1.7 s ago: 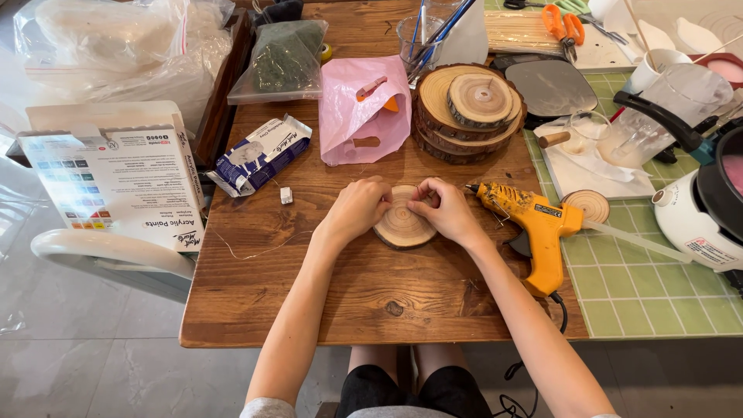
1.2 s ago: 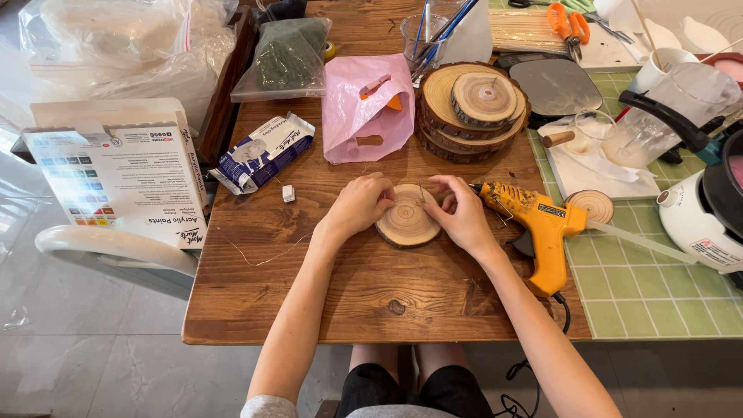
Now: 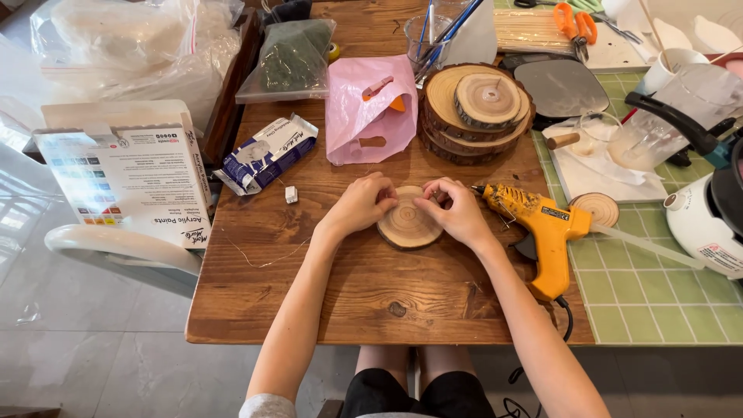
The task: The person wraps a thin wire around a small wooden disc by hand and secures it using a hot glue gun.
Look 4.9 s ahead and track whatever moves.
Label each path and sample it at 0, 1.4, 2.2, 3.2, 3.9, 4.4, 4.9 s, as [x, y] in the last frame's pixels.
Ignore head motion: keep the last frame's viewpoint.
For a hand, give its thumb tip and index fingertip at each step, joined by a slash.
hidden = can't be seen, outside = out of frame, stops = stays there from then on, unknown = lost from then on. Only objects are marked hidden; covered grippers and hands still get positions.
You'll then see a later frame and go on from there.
thin wire: [311, 239] [305, 242] [313, 233] [300, 219] [303, 226] [306, 232] [302, 234]
right hand: [416, 203]/[426, 201] [399, 208]/[418, 193] stops

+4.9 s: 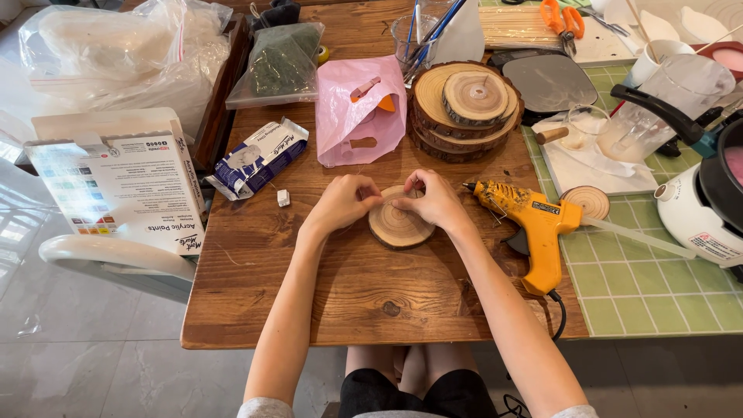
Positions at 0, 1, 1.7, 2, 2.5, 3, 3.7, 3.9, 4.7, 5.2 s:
yellow hot glue gun: [537, 221] [537, 221] [537, 221] [537, 221] [535, 216] [522, 220] [462, 224] stops
thin wire: [295, 236] [294, 222] [286, 212] stops
left hand: [380, 200]/[377, 196] [382, 197]/[391, 186] stops
right hand: [392, 206]/[409, 193] [391, 206]/[410, 193] [395, 209]/[404, 185] [480, 199]/[495, 182] [526, 247]/[533, 239] [508, 270]/[493, 230] [468, 267]/[458, 240] stops

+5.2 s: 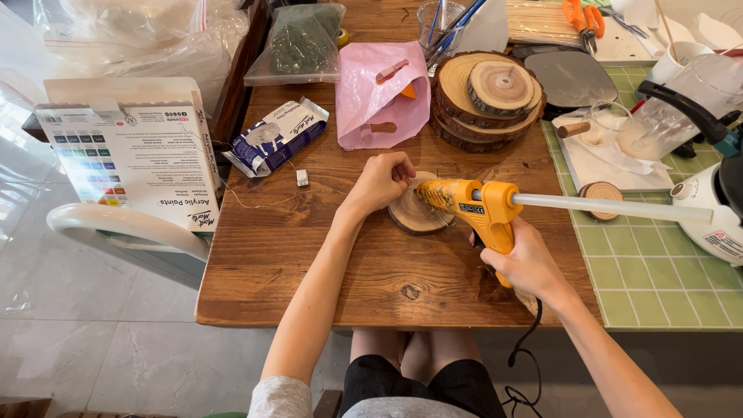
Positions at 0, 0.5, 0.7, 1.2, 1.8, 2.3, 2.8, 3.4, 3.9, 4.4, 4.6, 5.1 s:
yellow hot glue gun: [481, 212] [483, 214] [493, 217] [591, 194] [559, 209] stops
right hand: [487, 253]/[479, 229] [488, 254]/[481, 229] [494, 260]/[483, 235] [569, 224]/[572, 210] [554, 228]/[574, 250] [438, 178]/[436, 162] [438, 186]/[438, 181] [440, 188]/[440, 184] [450, 184]/[440, 172] [542, 151]/[541, 149] [456, 211]/[465, 189] [428, 225]/[445, 192]

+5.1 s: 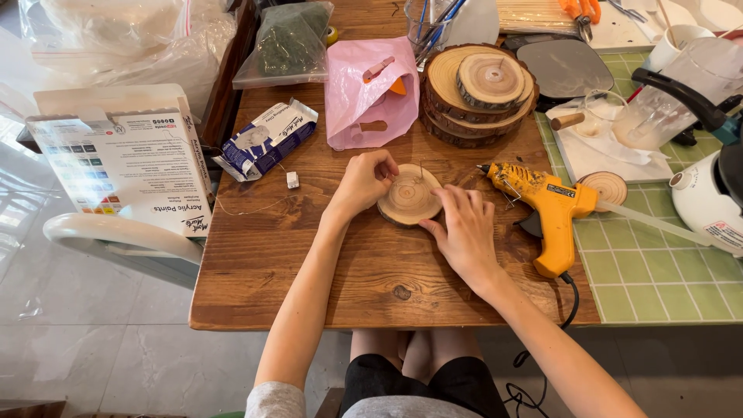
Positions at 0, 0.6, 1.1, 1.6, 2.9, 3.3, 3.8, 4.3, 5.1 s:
thin wire: [295, 197] [295, 198] [293, 199] [293, 199] [321, 201] [323, 203] [333, 203] [346, 207] [352, 224]
right hand: [421, 224]/[437, 189] [403, 207]/[408, 186] [403, 209]/[404, 188] [392, 203]/[396, 185] [397, 206]/[395, 184] stops

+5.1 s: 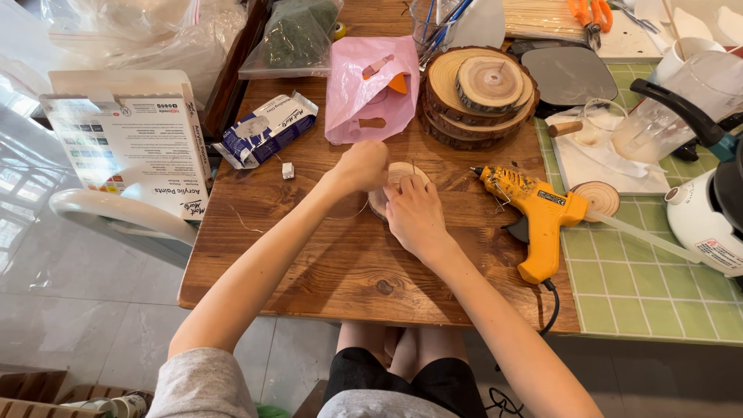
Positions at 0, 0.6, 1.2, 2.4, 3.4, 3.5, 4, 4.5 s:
yellow hot glue gun: [542, 211] [542, 211] [542, 211] [542, 211] [542, 211] [542, 211] [545, 209] [518, 207]
thin wire: [346, 216] [348, 213] [343, 219] [347, 214] [348, 215] [348, 216] [361, 217] [365, 214]
right hand: [388, 205]/[387, 181] [390, 204]/[388, 182] [389, 205]/[393, 181] [403, 196]/[400, 178] [408, 198]/[415, 198] [444, 205]/[447, 201] [527, 246]/[555, 241] [519, 245]/[507, 226]

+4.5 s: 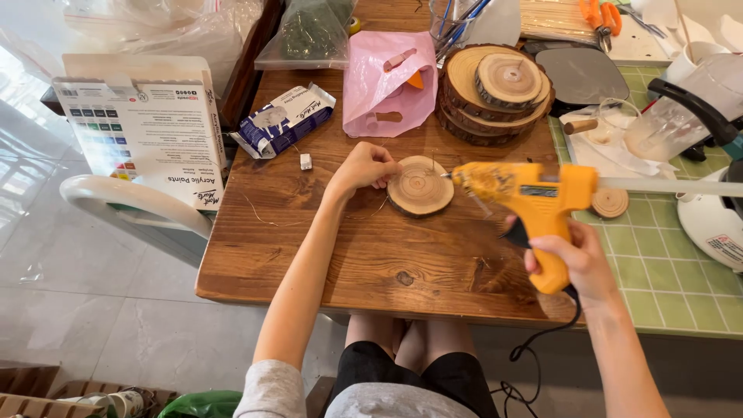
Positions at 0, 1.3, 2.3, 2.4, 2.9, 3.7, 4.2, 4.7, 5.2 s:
small wooden disc: [420, 186] [420, 186] [420, 186] [420, 186] [420, 186] [420, 186] [420, 186] [423, 186] [445, 170]
yellow hot glue gun: [536, 202] [471, 191] [470, 191] [470, 192] [471, 194] [577, 216] stops
thin wire: [380, 208] [358, 199] [359, 198] [359, 199] [362, 200] [392, 202] [402, 216] [403, 226] [403, 226]
left hand: [399, 166]/[394, 173] [402, 166]/[395, 174] [401, 167]/[395, 174] [402, 166]/[396, 174] [401, 167]/[395, 174] [401, 164]/[394, 170] [400, 171]/[392, 173] [384, 159]/[370, 166] [418, 179]/[407, 172]
right hand: [540, 239]/[526, 220] [472, 224]/[463, 214] [471, 225]/[462, 215] [471, 225]/[461, 216] [472, 227]/[463, 216] [565, 233]/[568, 224] [580, 236]/[577, 250] [433, 217]/[441, 203] [458, 201]/[459, 183]

